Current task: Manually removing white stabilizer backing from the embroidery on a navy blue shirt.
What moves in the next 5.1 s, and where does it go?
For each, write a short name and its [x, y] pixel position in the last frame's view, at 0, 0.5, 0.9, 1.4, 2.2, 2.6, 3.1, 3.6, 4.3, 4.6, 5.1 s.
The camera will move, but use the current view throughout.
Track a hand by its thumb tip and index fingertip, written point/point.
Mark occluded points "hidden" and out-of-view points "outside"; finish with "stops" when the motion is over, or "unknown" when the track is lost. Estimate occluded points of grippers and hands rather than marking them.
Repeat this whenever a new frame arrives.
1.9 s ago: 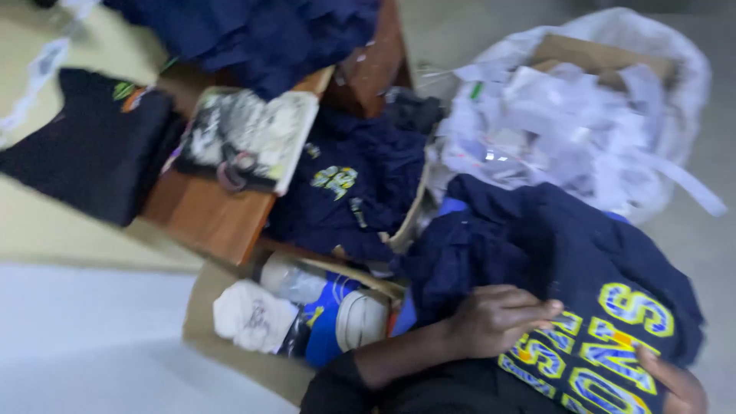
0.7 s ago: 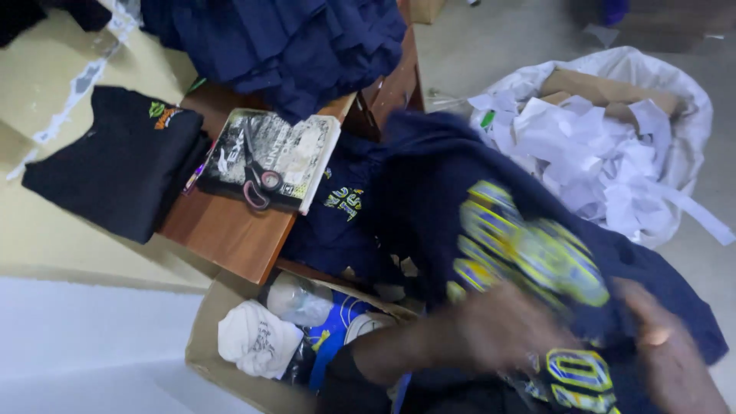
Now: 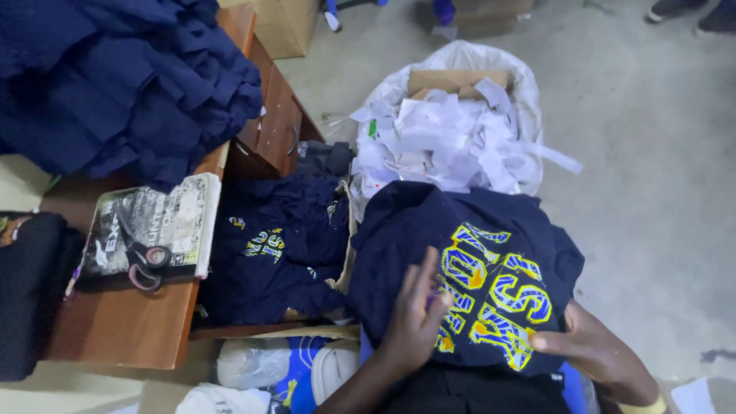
small purple-handled thread snips: [435, 299] [480, 306] [484, 308] [486, 307] [490, 312] [489, 316] [478, 309] [477, 305] [470, 330] [471, 325] [471, 312]
left hand: [448, 297]/[441, 258] [476, 307]/[484, 295] [475, 304]/[482, 295] [477, 306]/[485, 298] [482, 313]/[492, 303] [482, 313]/[493, 306] [469, 311]/[478, 298] [462, 302]/[480, 302] [472, 337]/[466, 317] [471, 329]/[469, 312] [468, 315]/[467, 300]
right hand: [526, 332]/[513, 280] [530, 315]/[516, 287] [522, 318]/[512, 279] [523, 320]/[509, 287] [525, 318]/[510, 293] [522, 319]/[506, 297] [527, 325]/[513, 289] [528, 331]/[504, 292] [538, 317]/[519, 290] [537, 313]/[517, 291] [522, 331]/[514, 297]

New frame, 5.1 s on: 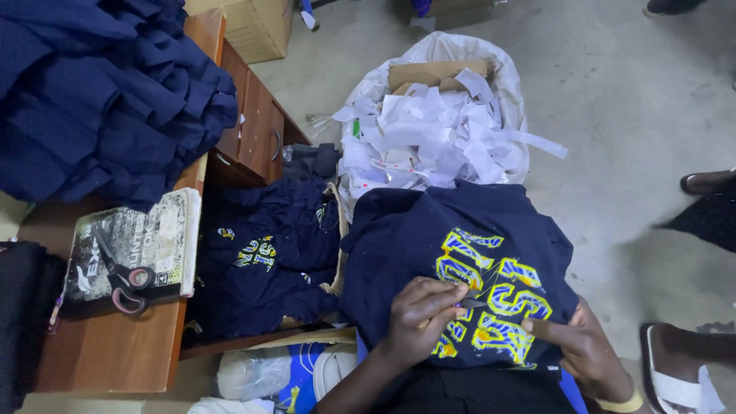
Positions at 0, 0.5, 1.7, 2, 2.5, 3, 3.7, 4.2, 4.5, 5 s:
small purple-handled thread snips: [468, 302] [472, 296] [465, 301] [468, 299] [471, 296] [470, 302] [474, 298] [478, 299] [479, 300] [485, 303]
left hand: [465, 306]/[464, 290] [467, 301]/[468, 289] [461, 305]/[456, 287] [464, 305]/[459, 284] [465, 302]/[463, 282] [459, 299]/[468, 291] [462, 293]/[469, 288] [469, 294]/[477, 290] [467, 293]/[479, 291] [473, 297]/[485, 291]
right hand: [518, 321]/[510, 288] [515, 327]/[507, 285] [493, 299]/[488, 274] [490, 303]/[488, 284] [491, 300]/[491, 276] [511, 283]/[501, 255] [509, 288]/[501, 260] [506, 286]/[494, 259] [507, 284]/[492, 261] [511, 294]/[499, 267]

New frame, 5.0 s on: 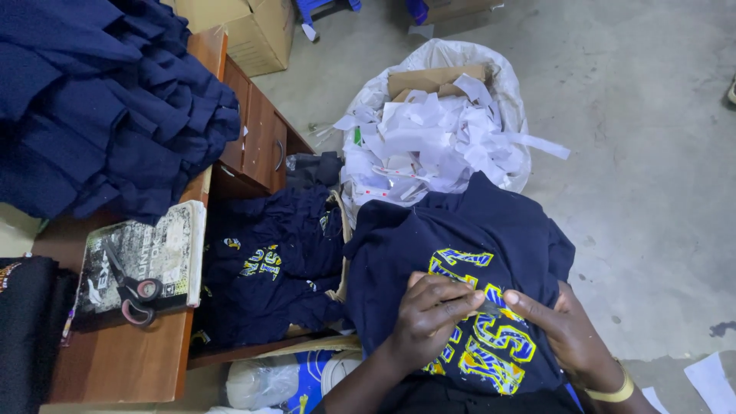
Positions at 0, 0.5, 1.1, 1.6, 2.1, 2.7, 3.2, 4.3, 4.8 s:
small purple-handled thread snips: [482, 307] [487, 312] [487, 304] [486, 299] [491, 301] [404, 272] [360, 313] [450, 300] [459, 302]
left hand: [470, 301]/[482, 295] [479, 310]/[485, 299] [480, 305]/[484, 292] [483, 299]/[486, 285] [487, 301]/[491, 294] [427, 266]/[419, 265] [381, 292]/[379, 315] [447, 304]/[446, 285] [449, 302]/[453, 289]
right hand: [508, 297]/[496, 270] [511, 285]/[495, 263] [518, 283]/[491, 270] [523, 293]/[499, 279] [512, 299]/[494, 267] [484, 303]/[470, 279] [505, 264]/[476, 262] [489, 299]/[487, 257] [498, 305]/[495, 266]

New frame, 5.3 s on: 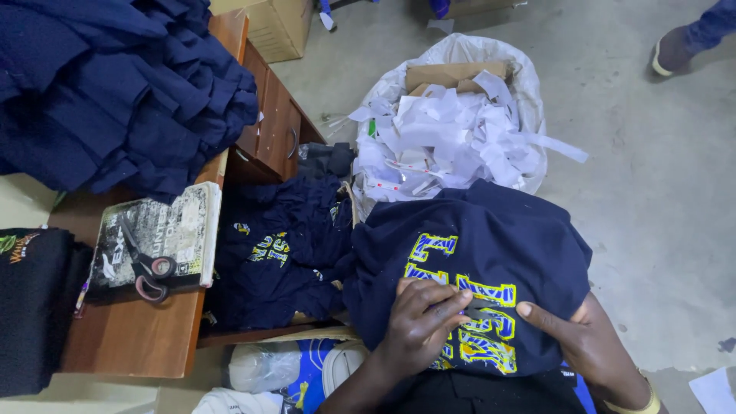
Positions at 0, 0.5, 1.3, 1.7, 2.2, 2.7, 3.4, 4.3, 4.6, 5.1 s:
small purple-handled thread snips: [470, 309] [475, 311] [477, 307] [475, 307] [476, 398] [458, 291] [471, 285] [467, 294] [480, 299] [485, 301]
left hand: [466, 314]/[466, 294] [473, 315]/[472, 296] [474, 308]/[473, 296] [473, 306]/[474, 297] [501, 412]/[510, 413] [477, 296]/[461, 269] [481, 298]/[488, 281] [479, 307]/[484, 290] [475, 301]/[477, 288] [476, 295]/[483, 289]
right hand: [518, 305]/[511, 268] [518, 308]/[513, 271] [519, 314]/[523, 279] [518, 312]/[516, 285] [523, 285]/[520, 261] [514, 294]/[517, 266] [527, 296]/[514, 284] [528, 302]/[521, 283] [533, 314]/[528, 286] [534, 302]/[528, 272]

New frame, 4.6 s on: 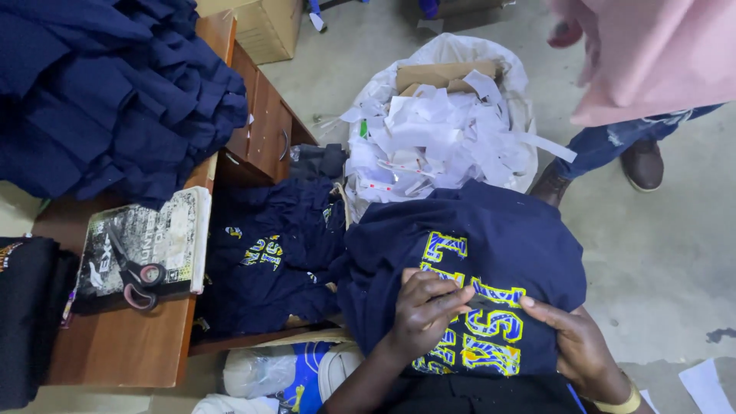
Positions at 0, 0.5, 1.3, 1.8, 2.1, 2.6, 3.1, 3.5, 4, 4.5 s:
small purple-handled thread snips: [474, 301] [478, 303] [471, 297] [474, 305] [464, 310] [475, 313] [455, 301] [467, 302] [462, 306] [474, 344]
left hand: [469, 303]/[470, 291] [469, 297]/[477, 291] [475, 301]/[481, 291] [473, 312]/[476, 297] [471, 318]/[472, 300] [471, 312]/[479, 305] [471, 312]/[471, 295] [469, 309]/[479, 300] [476, 321]/[478, 306] [490, 338]/[480, 314]
right hand: [527, 314]/[521, 287] [527, 303]/[520, 273] [527, 300]/[524, 269] [514, 287]/[504, 276] [512, 284]/[511, 292] [511, 288]/[509, 285] [512, 291]/[505, 273] [512, 293]/[504, 269] [517, 292]/[505, 275] [527, 308]/[514, 291]

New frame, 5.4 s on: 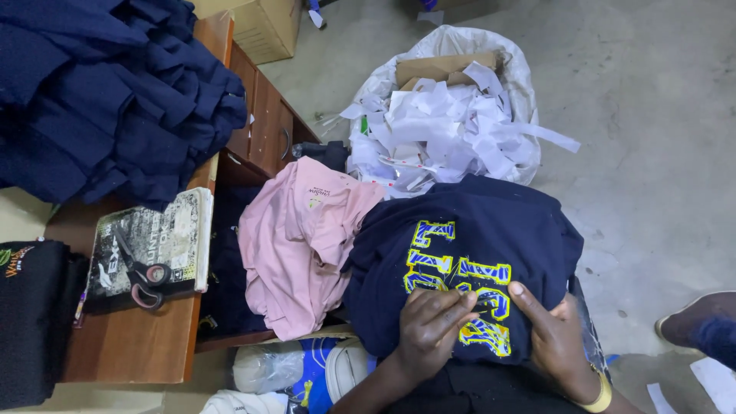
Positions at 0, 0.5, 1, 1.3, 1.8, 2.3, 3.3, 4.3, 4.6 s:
small purple-handled thread snips: [475, 306] [480, 305] [444, 304] [424, 281] [453, 294] [445, 281] [454, 290] [450, 301] [445, 290]
left hand: [475, 312]/[473, 297] [477, 308]/[480, 295] [458, 307]/[463, 286] [438, 289]/[429, 263] [454, 296]/[455, 284] [451, 288]/[445, 275] [446, 290]/[453, 282] [452, 306]/[447, 292] [445, 295]/[439, 277]
right hand: [509, 285]/[513, 303] [515, 283]/[510, 263] [507, 296]/[504, 269] [529, 292]/[522, 268] [522, 305]/[520, 268] [476, 326]/[471, 292] [517, 326]/[510, 296] [515, 286]/[504, 261] [505, 263]/[484, 252]

